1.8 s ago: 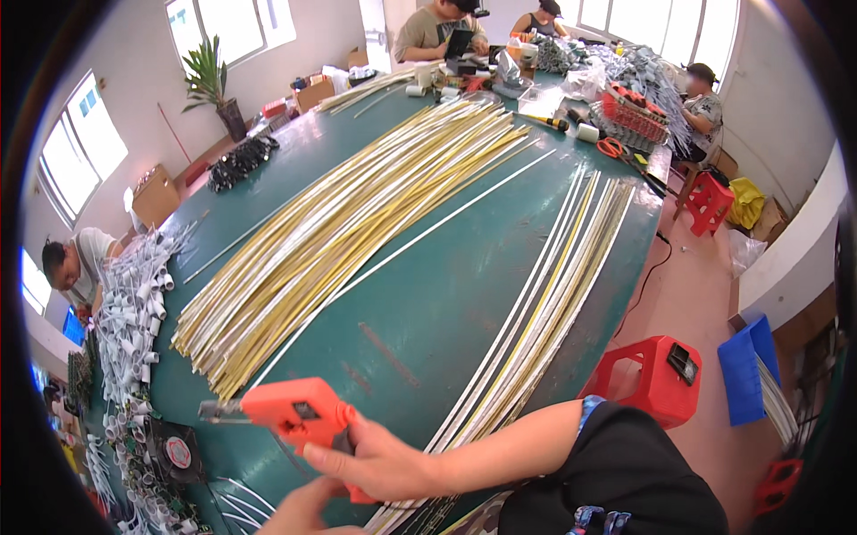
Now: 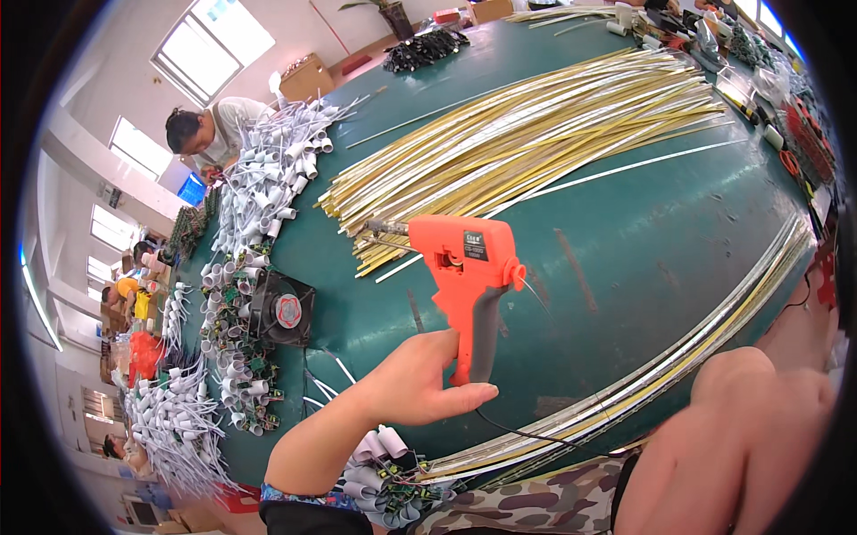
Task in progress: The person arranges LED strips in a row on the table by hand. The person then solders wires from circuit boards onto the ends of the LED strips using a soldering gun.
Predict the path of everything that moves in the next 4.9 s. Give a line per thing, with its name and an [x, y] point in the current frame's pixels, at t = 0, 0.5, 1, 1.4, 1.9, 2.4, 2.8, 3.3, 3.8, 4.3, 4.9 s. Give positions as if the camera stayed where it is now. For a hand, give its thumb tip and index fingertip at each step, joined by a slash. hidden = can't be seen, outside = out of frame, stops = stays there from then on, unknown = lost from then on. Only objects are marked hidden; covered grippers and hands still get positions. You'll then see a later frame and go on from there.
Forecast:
orange soldering gun: [465, 261] [580, 244] [655, 187] [661, 185] [662, 186] [666, 179] [665, 180] [673, 177] [685, 206] stops
white LED strip with yellow backing: [562, 185] [562, 185] [562, 185] [562, 185] [583, 201] [576, 203] [576, 203] [565, 209] [595, 301] [606, 334] [606, 334]
white LED strip with yellow backing: hidden hidden hidden [584, 168] [610, 177] [571, 206] [537, 184] [531, 193] [531, 193] [531, 193] [591, 304]
left hand: [489, 397]/[475, 369] [562, 379]/[536, 341] [391, 236]/[396, 224] [402, 247]/[403, 231] [484, 269]/[480, 234] [403, 311]/[402, 300] [386, 268]/[386, 261] [383, 304]/[378, 300] [428, 369]/[434, 367] [409, 309]/[396, 298] [427, 351]/[437, 348]

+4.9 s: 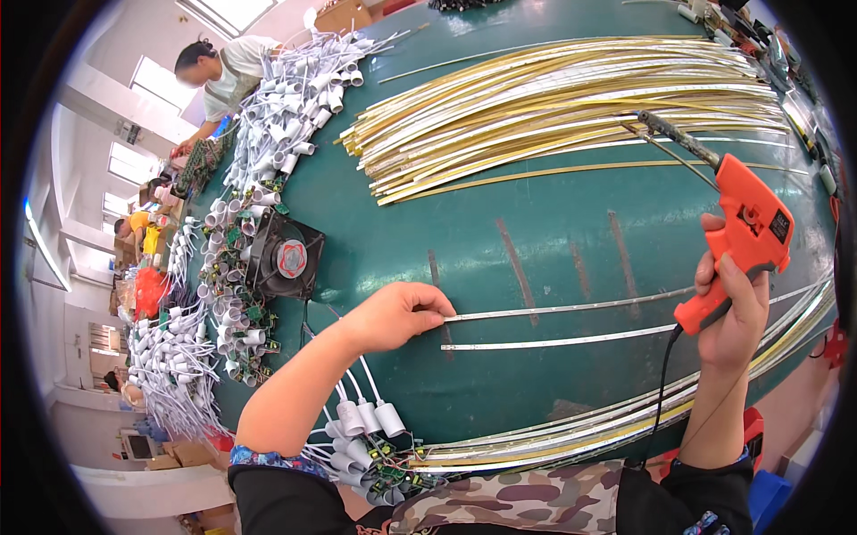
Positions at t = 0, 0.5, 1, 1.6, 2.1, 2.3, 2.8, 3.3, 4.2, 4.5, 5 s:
orange soldering gun: [753, 221] [752, 218] [746, 216] [744, 218] [776, 220] [775, 222] [784, 225] [793, 227] [784, 223] stops
white LED strip with yellow backing: [629, 301] [626, 315] [634, 276] [634, 276] [633, 281] [634, 280] [621, 238] [636, 313] [623, 319] stops
white LED strip with yellow backing: [589, 167] [589, 167] [595, 164] [610, 158] [590, 173] [590, 173] [590, 173] [590, 173] [590, 173] [580, 173] [619, 292]
left hand: [441, 322]/[452, 319] [450, 338]/[436, 326] [410, 199]/[413, 192] [407, 220]/[411, 212] [472, 381]/[469, 357] [465, 373]/[467, 358] [423, 307]/[425, 305] [450, 331]/[451, 332] [423, 243]/[409, 233] [411, 233]/[405, 227] [436, 327]/[443, 325]
right hand: [729, 259]/[729, 218] [728, 256]/[728, 213] [725, 252]/[725, 212] [725, 256]/[729, 213] [752, 250]/[754, 208] [752, 251]/[755, 210] [761, 251]/[762, 209] [772, 252]/[773, 209] [762, 251]/[765, 210] stops

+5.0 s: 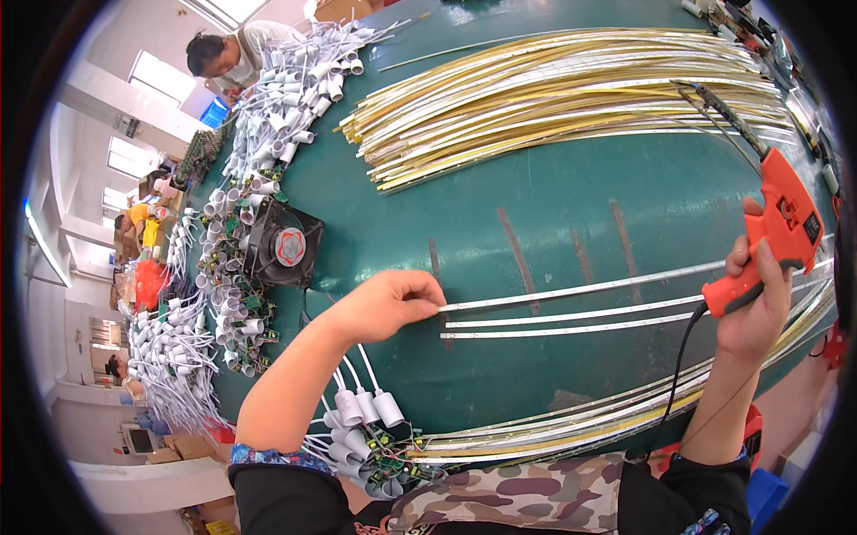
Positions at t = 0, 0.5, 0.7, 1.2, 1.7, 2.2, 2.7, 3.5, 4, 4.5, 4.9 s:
orange soldering gun: [789, 214] [786, 213] [785, 213] [784, 213] [784, 214] [784, 211] [779, 218] [828, 245] hidden [833, 243] [827, 239]
white LED strip with yellow backing: [623, 282] [621, 300] [624, 297] stops
white LED strip with yellow backing: hidden hidden hidden hidden hidden hidden hidden [519, 60] [559, 68] [616, 204] [626, 291]
left hand: [437, 315]/[443, 313] [447, 311]/[439, 304] [440, 310]/[427, 301] [448, 328]/[442, 324] [441, 331]/[441, 328] [444, 325]/[430, 314] [386, 203]/[382, 195] [234, 188]/[244, 185] [281, 184]/[286, 192] [405, 243]/[404, 249] [446, 298]/[443, 300]

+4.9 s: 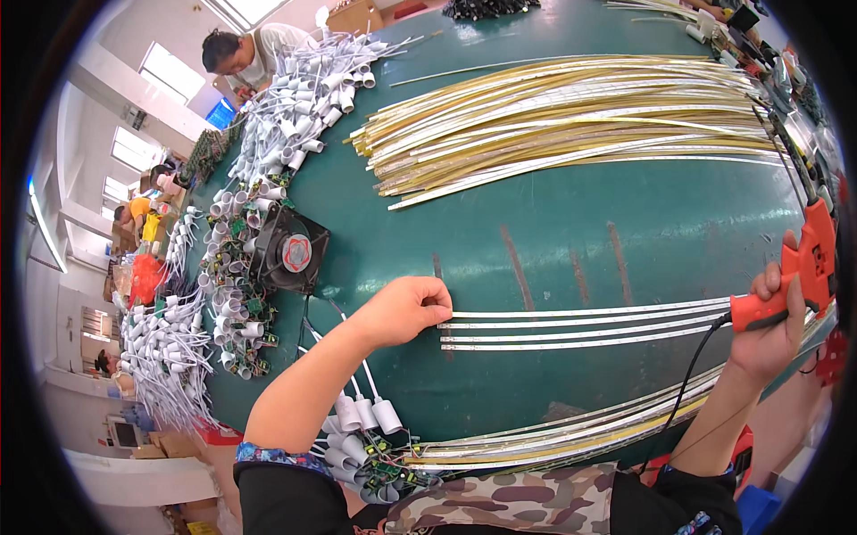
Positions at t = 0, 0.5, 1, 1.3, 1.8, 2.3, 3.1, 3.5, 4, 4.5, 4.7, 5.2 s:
white LED strip with yellow backing: hidden hidden [574, 151] [593, 176] [622, 301] stops
white LED strip with yellow backing: hidden hidden hidden hidden hidden hidden [603, 187] [601, 209] [619, 224] [619, 275] stops
left hand: [446, 311]/[443, 313] [448, 317]/[431, 304] [384, 190]/[374, 183] [393, 237]/[392, 242] [453, 305]/[440, 300] [410, 200]/[397, 180] [425, 214]/[427, 214] [432, 286]/[435, 282] [435, 275]/[440, 270] [447, 289]/[447, 288] [454, 302]/[443, 301] [448, 244]/[425, 234]

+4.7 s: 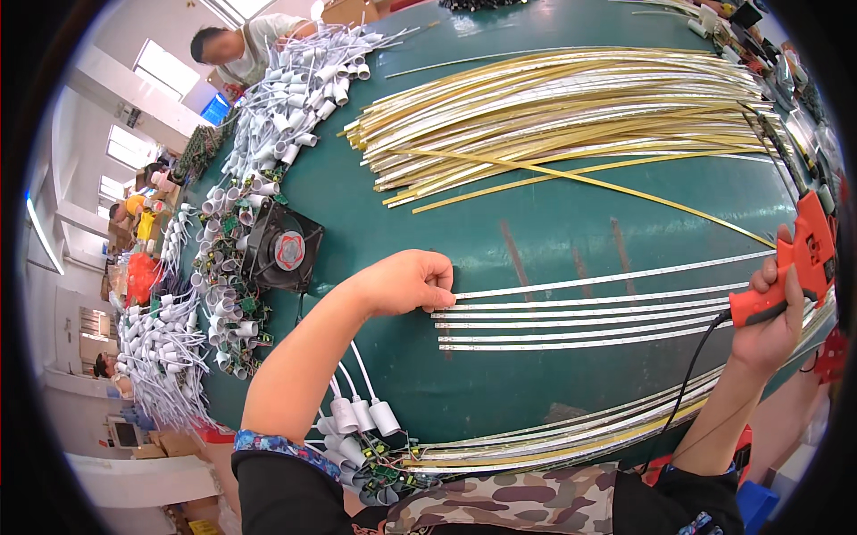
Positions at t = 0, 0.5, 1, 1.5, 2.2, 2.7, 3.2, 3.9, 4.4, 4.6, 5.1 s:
white LED strip with yellow backing: [603, 185] [603, 185] [596, 193] [607, 225] [613, 257] [615, 268] stops
white LED strip with yellow backing: [583, 170] [583, 170] [583, 170] [583, 170] [583, 170] [583, 170] [583, 170] [615, 164] [610, 164] [608, 166] [613, 258]
left hand: [453, 300]/[441, 299] [446, 240]/[423, 230] [398, 162]/[397, 158] [408, 263]/[409, 264] [421, 288]/[423, 289] [442, 292]/[447, 290] [433, 255]/[423, 243] [415, 211]/[420, 210] [417, 207]/[419, 202] [405, 204]/[405, 202] [446, 277]/[441, 280]

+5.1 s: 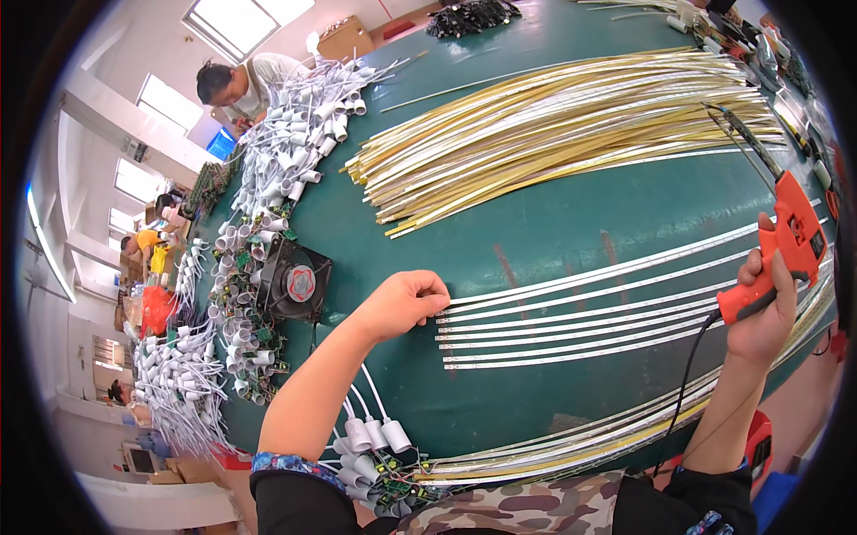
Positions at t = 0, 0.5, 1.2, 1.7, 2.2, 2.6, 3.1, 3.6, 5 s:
white LED strip with yellow backing: hidden hidden [574, 141] [585, 167] [585, 189] [599, 246] [600, 259] stops
white LED strip with yellow backing: hidden hidden hidden hidden hidden [611, 216] [611, 216] [624, 215] [598, 238]
left hand: [446, 301]/[442, 304] [425, 248]/[411, 245] [406, 200]/[404, 206] [397, 225]/[393, 227] [394, 267]/[395, 269] [429, 297]/[435, 294] [443, 296]/[427, 286] [454, 242]/[449, 243] [394, 239]/[389, 237]

